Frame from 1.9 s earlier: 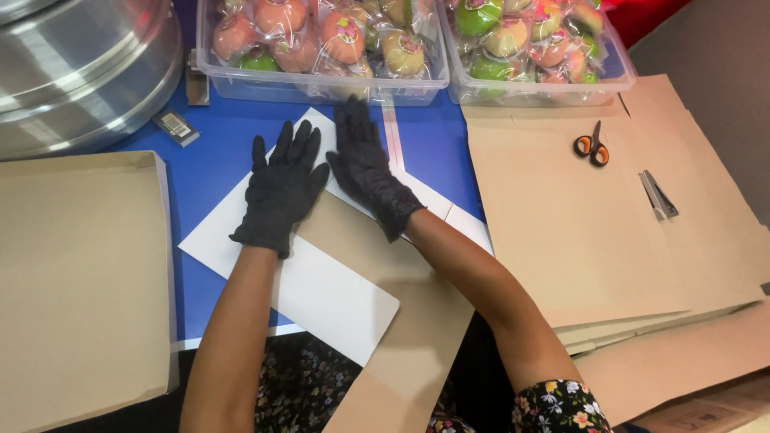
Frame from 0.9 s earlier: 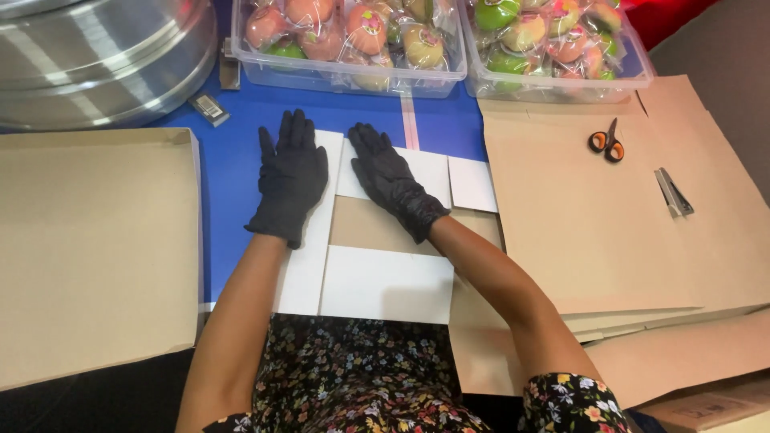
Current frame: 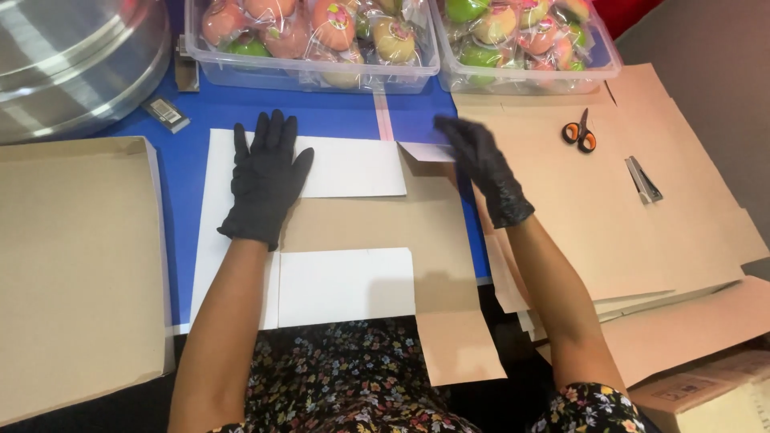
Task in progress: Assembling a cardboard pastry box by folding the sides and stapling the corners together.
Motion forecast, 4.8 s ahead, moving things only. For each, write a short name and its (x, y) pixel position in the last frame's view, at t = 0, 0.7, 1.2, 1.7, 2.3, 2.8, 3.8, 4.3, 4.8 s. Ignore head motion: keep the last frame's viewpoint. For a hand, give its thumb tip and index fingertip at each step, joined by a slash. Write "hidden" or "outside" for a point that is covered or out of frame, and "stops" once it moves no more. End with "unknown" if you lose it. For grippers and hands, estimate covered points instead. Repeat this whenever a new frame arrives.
white and brown cardboard box blank: (340, 225) (349, 229) (350, 230) (347, 214) (344, 240) (339, 243) (351, 235) (325, 239) (319, 236)
left hand: (312, 149)/(294, 120) (375, 188)/(378, 159) (379, 195)/(377, 160) (364, 165)/(353, 134) (324, 138)/(312, 114) (343, 132)/(324, 102) (351, 134)/(334, 103) (286, 95)/(296, 90) (318, 133)/(315, 118)
right hand: (448, 124)/(444, 109) (414, 169)/(418, 130) (413, 116)/(408, 101) (381, 116)/(393, 107) (313, 104)/(328, 124) (450, 210)/(431, 197) (467, 197)/(476, 180) (383, 265)/(371, 233) (343, 224)/(338, 180)

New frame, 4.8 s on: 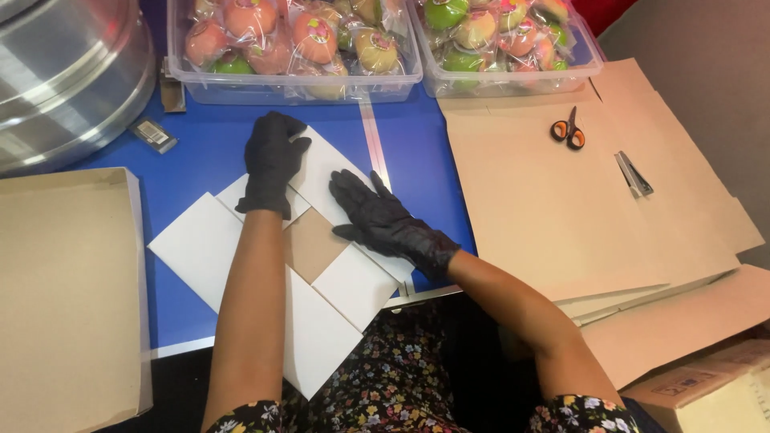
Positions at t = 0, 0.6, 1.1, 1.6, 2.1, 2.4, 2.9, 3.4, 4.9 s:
white and brown cardboard box blank: (310, 244) (315, 250) (320, 240) (319, 234) (319, 235) (321, 233) (312, 219) (318, 223) (309, 204)
left hand: (305, 142)/(302, 128) (314, 139)/(319, 130) (325, 172)/(323, 140) (309, 157)/(321, 133) (319, 151)/(314, 118) (335, 158)/(320, 124) (338, 144)/(341, 114) (339, 149)/(336, 110) (333, 127)/(322, 80)
right hand: (333, 230)/(326, 188) (329, 165)/(327, 139) (329, 139)/(339, 116) (319, 146)/(298, 137) (318, 180)/(318, 148) (334, 153)/(322, 128) (323, 218)/(324, 180) (342, 152)/(332, 130) (302, 287)/(294, 234)

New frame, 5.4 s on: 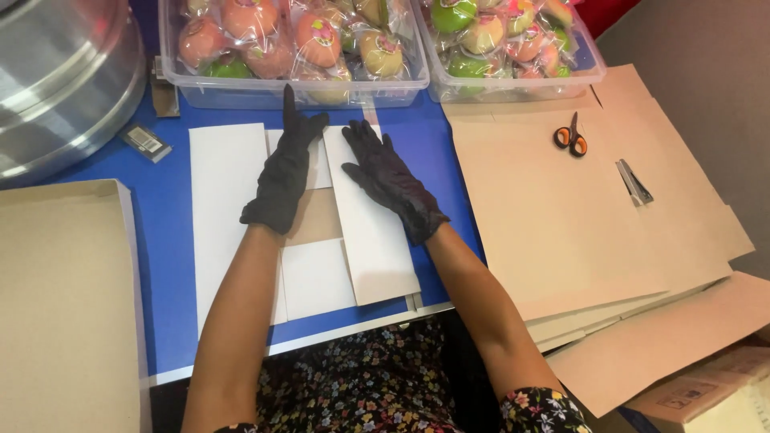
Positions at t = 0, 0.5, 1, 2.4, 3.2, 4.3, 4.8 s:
white and brown cardboard box blank: (307, 216) (303, 221) (309, 220) (328, 224) (342, 234) (342, 226) (342, 227)
left hand: (316, 115)/(301, 90) (341, 162)/(355, 137) (341, 158)/(335, 129) (415, 295)/(406, 276) (418, 304)/(409, 281) (429, 332)/(452, 284) (417, 348)/(428, 321)
right hand: (342, 168)/(341, 130) (312, 246)/(293, 211) (343, 172)/(332, 146) (243, 233)/(216, 192) (217, 241)/(193, 194) (347, 153)/(339, 118) (276, 297)/(240, 263)

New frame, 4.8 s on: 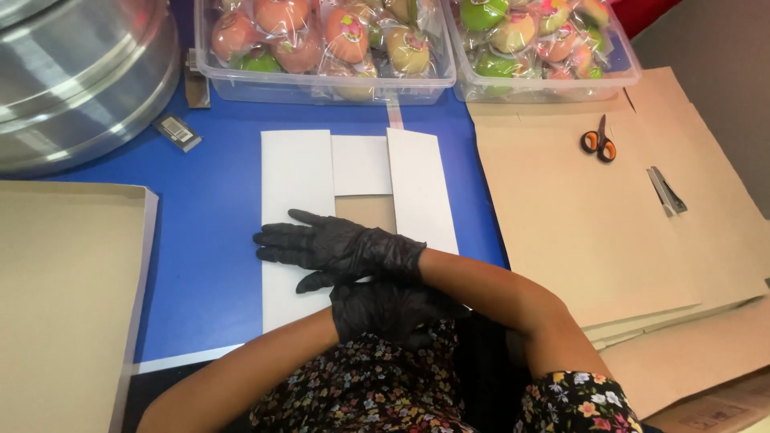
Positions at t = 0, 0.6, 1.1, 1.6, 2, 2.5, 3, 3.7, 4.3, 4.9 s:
white and brown cardboard box blank: (362, 223) (356, 224) (358, 218) (354, 219) (358, 218) (358, 218) (356, 220) (357, 219) (354, 192) (356, 193)
left hand: (432, 348)/(443, 321) (445, 325)/(454, 280) (439, 309)/(451, 274) (382, 178)/(391, 156) (318, 157)/(304, 123) (308, 151)/(302, 118) (340, 171)/(332, 137) (354, 181)/(353, 148) (333, 158)/(325, 123) (336, 155)/(326, 122)
right hand: (295, 289)/(261, 252) (267, 201)/(250, 146) (370, 172)/(378, 132) (368, 154)/(371, 117) (368, 151)/(383, 118) (387, 151)/(397, 118) (359, 170)/(366, 134) (372, 169)/(376, 133) (376, 136)/(370, 107) (353, 239)/(358, 189)

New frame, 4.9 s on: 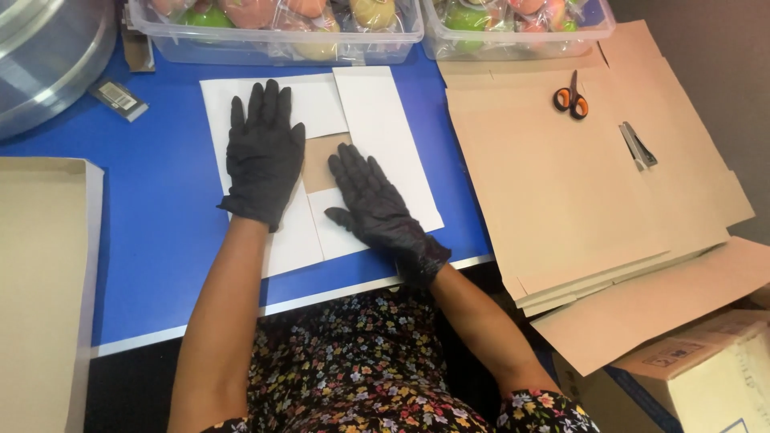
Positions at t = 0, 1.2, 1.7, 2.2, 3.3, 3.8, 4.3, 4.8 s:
white and brown cardboard box blank: (325, 165) (336, 179) (337, 188) (340, 185) (336, 194) (332, 216) (324, 217) (332, 214)
left hand: (301, 126)/(288, 91) (298, 149)/(285, 113) (324, 156)/(312, 127) (292, 141)/(285, 105) (293, 138)/(269, 109) (265, 142)/(252, 104) (275, 138)/(260, 101) (288, 142)/(279, 95)
right hand: (324, 212)/(326, 161) (398, 159)/(407, 108) (341, 198)/(350, 151) (383, 109)/(382, 81) (369, 100)/(383, 85) (285, 102)/(291, 99) (303, 133)/(294, 100) (321, 145)/(321, 101)

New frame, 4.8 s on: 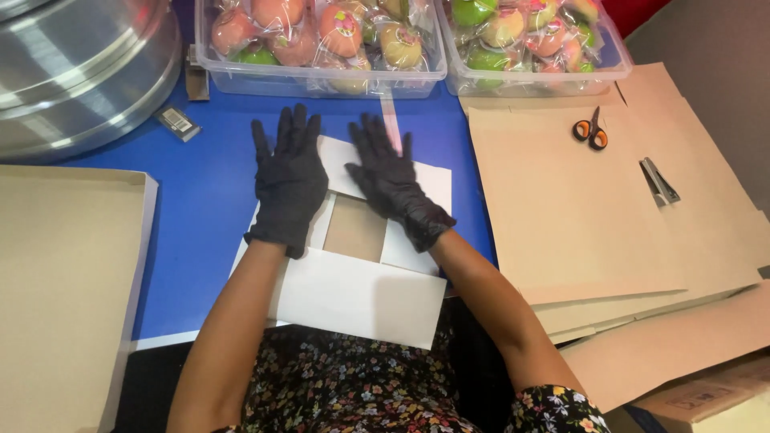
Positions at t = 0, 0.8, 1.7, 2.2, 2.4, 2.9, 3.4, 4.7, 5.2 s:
white and brown cardboard box blank: (354, 231) (347, 234) (339, 203) (338, 181) (343, 180) stops
left hand: (318, 162)/(313, 120) (308, 165)/(299, 129) (290, 142)/(275, 109) (282, 130)/(260, 101) (281, 130)/(264, 101) (310, 146)/(304, 116) (307, 148)/(295, 119) (325, 162)/(307, 130) (327, 136)/(301, 104)
right hand: (348, 166)/(351, 127) (378, 141)/(388, 144) (357, 143)/(351, 109) (313, 205)/(314, 161) (339, 209)/(347, 165) (335, 176)/(345, 131) (376, 149)/(386, 121) (375, 140)/(373, 113) (372, 144)/(374, 116)

